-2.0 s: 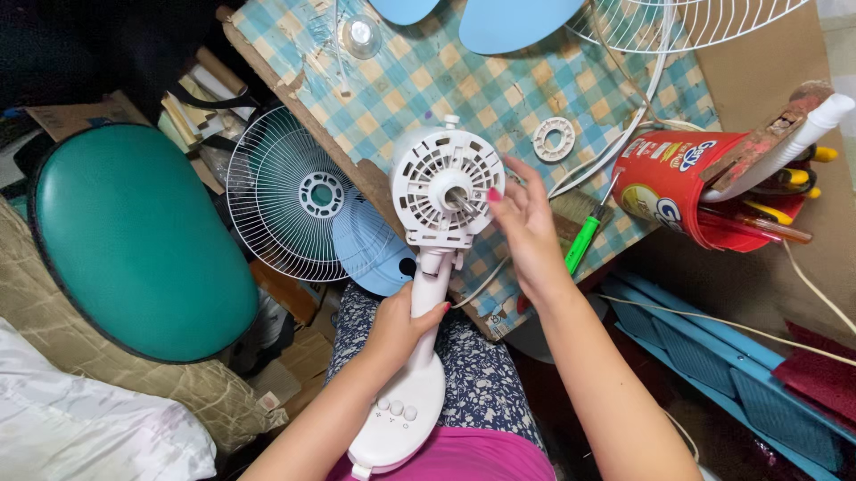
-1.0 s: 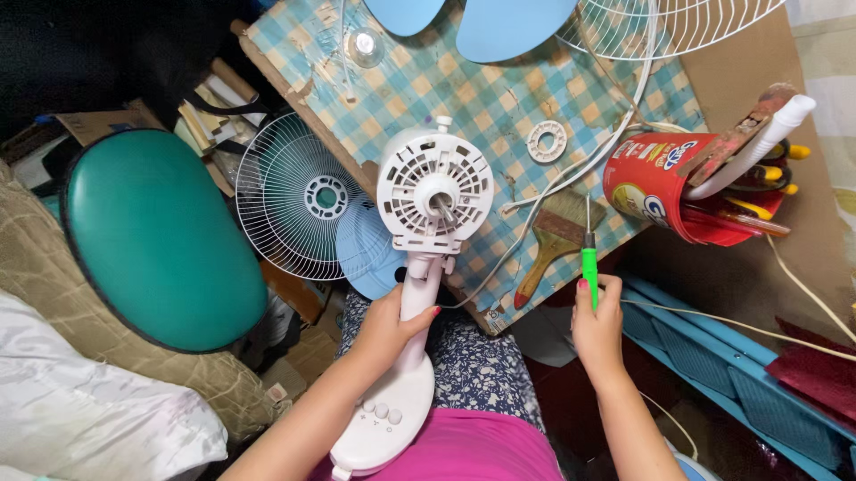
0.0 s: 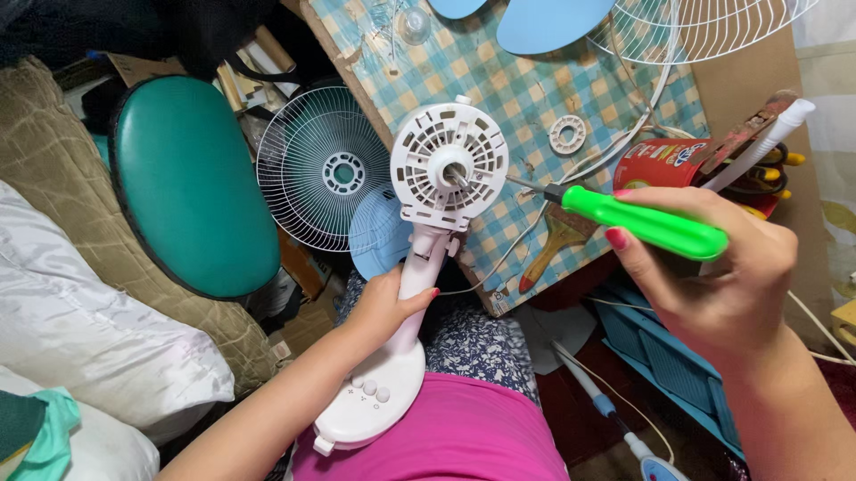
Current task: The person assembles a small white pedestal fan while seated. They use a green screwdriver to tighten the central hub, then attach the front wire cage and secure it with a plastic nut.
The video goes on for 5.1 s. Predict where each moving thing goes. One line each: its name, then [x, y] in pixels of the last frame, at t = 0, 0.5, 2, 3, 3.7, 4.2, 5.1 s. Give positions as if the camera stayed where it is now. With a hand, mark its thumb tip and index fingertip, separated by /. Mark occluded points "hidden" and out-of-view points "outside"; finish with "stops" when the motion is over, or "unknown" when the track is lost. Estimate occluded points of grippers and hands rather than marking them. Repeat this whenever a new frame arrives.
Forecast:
green-handled screwdriver: [599, 208] [543, 210] [551, 224] stops
right hand: [615, 220]/[630, 189] [551, 233]/[555, 198] [561, 239]/[567, 209] stops

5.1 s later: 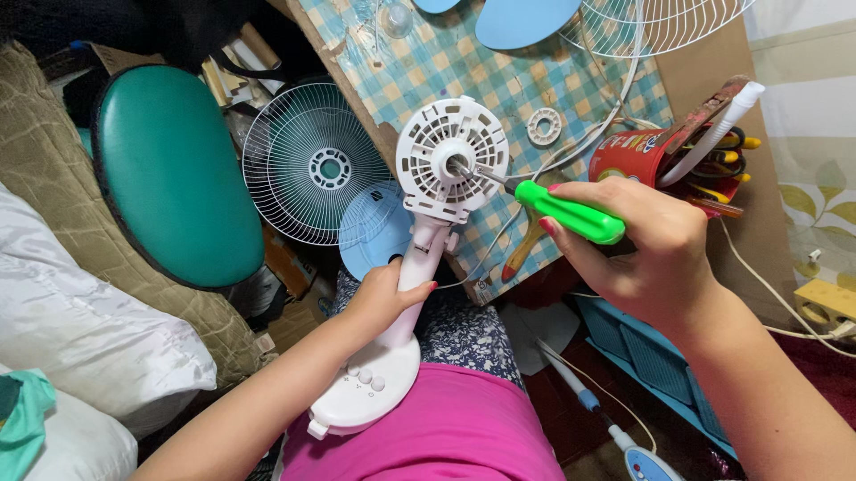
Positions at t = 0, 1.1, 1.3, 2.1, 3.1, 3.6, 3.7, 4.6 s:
white pedestal fan body: [423, 254] [423, 254] [423, 254] [424, 255] [436, 237] [438, 238] [436, 237] [438, 229]
green-handled screwdriver: [544, 200] [535, 176] [541, 170] [551, 181] [560, 157] [570, 156] [570, 161] [567, 153]
left hand: [435, 287]/[409, 279] [432, 288]/[410, 280] [432, 289]/[410, 280] [431, 290]/[409, 280] [443, 270]/[427, 256] [445, 269]/[426, 256] [445, 268]/[426, 254] [444, 262]/[425, 248]
right hand: [552, 221]/[558, 188] [550, 211]/[584, 184] [548, 185]/[600, 168] [566, 217]/[594, 184] [563, 194]/[577, 146] [575, 178]/[609, 170] [576, 184]/[609, 169] [599, 180]/[600, 162]

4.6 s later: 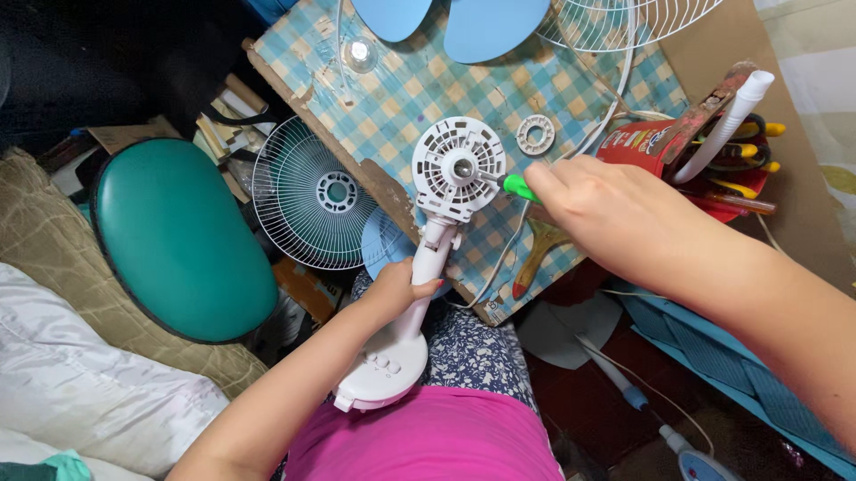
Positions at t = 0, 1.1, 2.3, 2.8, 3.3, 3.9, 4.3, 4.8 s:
green-handled screwdriver: [522, 187] [515, 180] [476, 194] [505, 182] [473, 193] [486, 183] [512, 187] [555, 186]
left hand: [441, 285]/[423, 271] [472, 219]/[435, 124] [467, 213]/[436, 131] [464, 214]/[436, 130] [465, 212]/[436, 129] [462, 215]/[433, 131] [460, 215]/[433, 132] [470, 220]/[408, 133]
right hand: [559, 210]/[555, 193] [524, 205]/[527, 168] [515, 215]/[509, 202] [508, 182]/[542, 194] [510, 209]/[510, 203] [480, 191]/[508, 180] [514, 180]/[554, 195] [561, 199]/[570, 203]

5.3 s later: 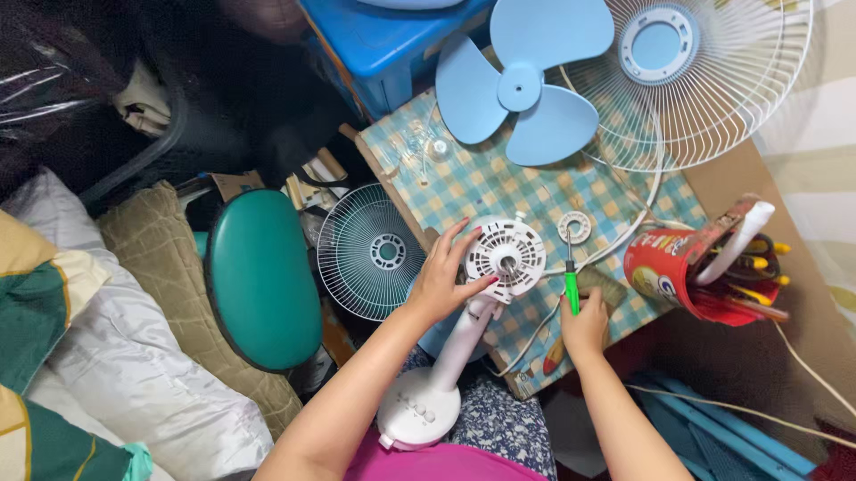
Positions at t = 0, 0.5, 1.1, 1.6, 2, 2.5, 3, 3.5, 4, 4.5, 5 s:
green-handled screwdriver: [571, 281] [569, 278] [564, 280] [564, 281] [566, 282] [567, 282] [568, 282] [563, 284] [565, 283] [568, 280] [614, 291]
left hand: [493, 281]/[476, 228] [396, 46]/[370, 5] [404, 43]/[376, 13] [400, 35]/[368, 9] [395, 44]/[372, 19] [397, 30]/[380, 10] [388, 38]/[394, 20] [469, 275]/[478, 259] [473, 267]/[486, 252] [486, 263]/[478, 234] [494, 300]/[452, 247]
right hand: [562, 296]/[581, 292] [562, 297]/[580, 286] [562, 300]/[579, 289] [562, 299]/[579, 289] [561, 300]/[579, 291] [562, 300]/[580, 289] [563, 300]/[580, 292] [560, 302]/[575, 293] [562, 301]/[575, 292] [569, 301]/[580, 293] [621, 305]/[626, 291]

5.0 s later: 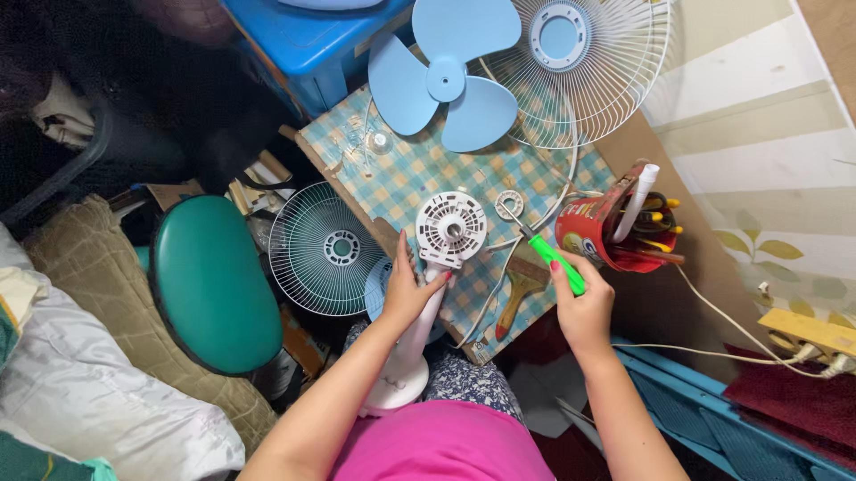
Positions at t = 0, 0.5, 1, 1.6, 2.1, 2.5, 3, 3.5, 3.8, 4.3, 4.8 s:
white pedestal fan body: [431, 291] [437, 283] [437, 273] stops
green-handled screwdriver: [546, 251] [471, 220] [466, 213] [463, 214] [454, 212] [454, 204] [450, 197] [456, 197] [451, 197] [464, 207] [456, 205]
left hand: [446, 279]/[403, 233] [436, 267]/[403, 230] [448, 231]/[425, 178] stops
right hand: [552, 263]/[556, 251] [478, 227]/[479, 213] [471, 222]/[473, 209] [474, 221]/[474, 207] [483, 218]/[464, 198] [464, 203]/[469, 178] [470, 193]/[471, 184] [471, 206]/[467, 165] [459, 201]/[473, 189] [479, 221]/[474, 177] [462, 200]/[485, 196]

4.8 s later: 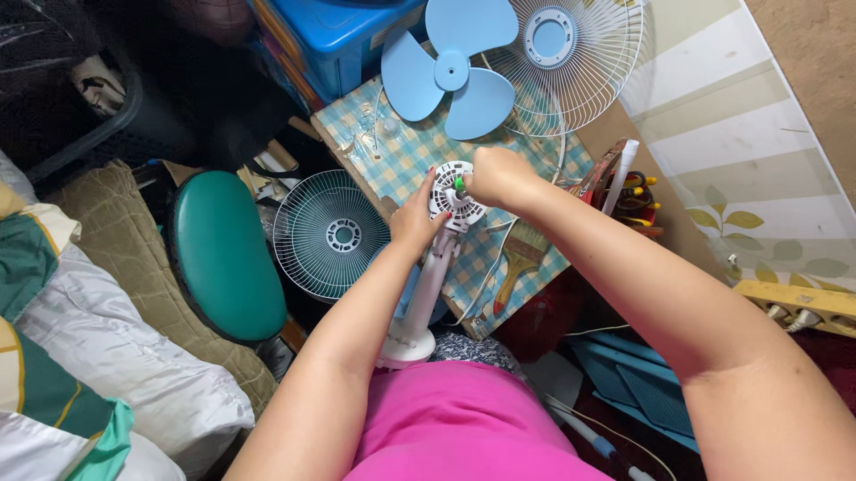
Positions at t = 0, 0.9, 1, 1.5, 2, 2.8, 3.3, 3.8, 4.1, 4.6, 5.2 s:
green-handled screwdriver: [460, 184] [462, 185] [465, 182] [465, 183] [465, 180] [469, 183] [474, 184] [465, 188] [464, 185] [460, 185] [527, 163]
left hand: [450, 218]/[431, 166] [451, 216]/[432, 164] [451, 216]/[433, 164] [451, 217]/[433, 165] [451, 218]/[432, 165] [451, 218]/[432, 166] [451, 220]/[433, 167] [451, 221]/[433, 169] [452, 220]/[433, 169] [451, 220]/[432, 171] [453, 235]/[419, 173]
right hand: [466, 179]/[486, 177] [465, 178]/[484, 178] [466, 173]/[487, 177] [480, 185]/[487, 183] [483, 183]/[477, 175] [482, 180]/[477, 173] [487, 193]/[474, 159] [465, 184]/[478, 159] [481, 182]/[479, 177] [461, 179]/[482, 179] [534, 167]/[546, 161]

